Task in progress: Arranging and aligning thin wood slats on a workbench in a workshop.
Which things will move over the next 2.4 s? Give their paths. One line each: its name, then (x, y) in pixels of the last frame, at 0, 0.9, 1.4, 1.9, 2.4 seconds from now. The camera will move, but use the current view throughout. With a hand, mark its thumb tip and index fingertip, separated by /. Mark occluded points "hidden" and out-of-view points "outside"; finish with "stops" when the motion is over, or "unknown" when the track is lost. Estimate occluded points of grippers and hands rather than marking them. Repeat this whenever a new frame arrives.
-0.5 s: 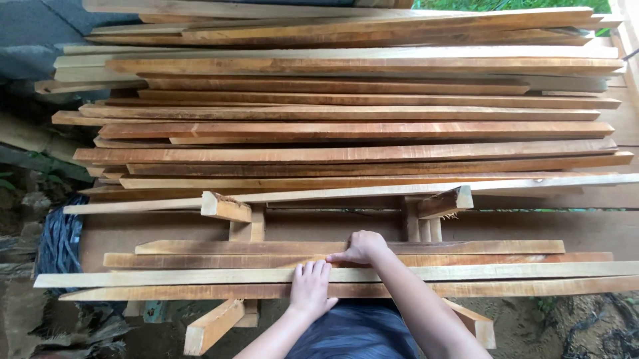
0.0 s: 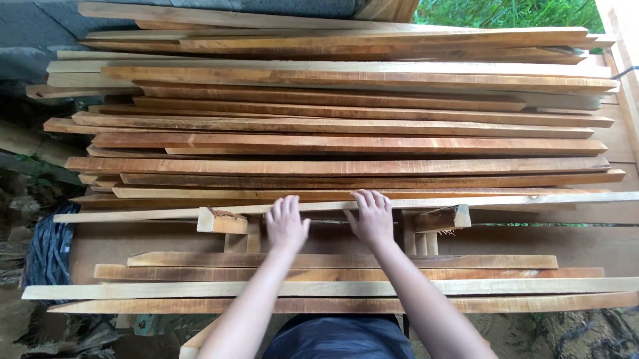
long pale wood slat: (346, 205) (343, 222) (340, 267) stops
left hand: (310, 220)/(295, 195) (303, 245)/(288, 210) (308, 279)/(297, 260) (308, 273)/(299, 253) (313, 290)/(299, 259)
right hand: (346, 213)/(354, 196) (372, 238)/(387, 208) (354, 280)/(363, 261) (354, 277)/(365, 259) (354, 280)/(365, 264)

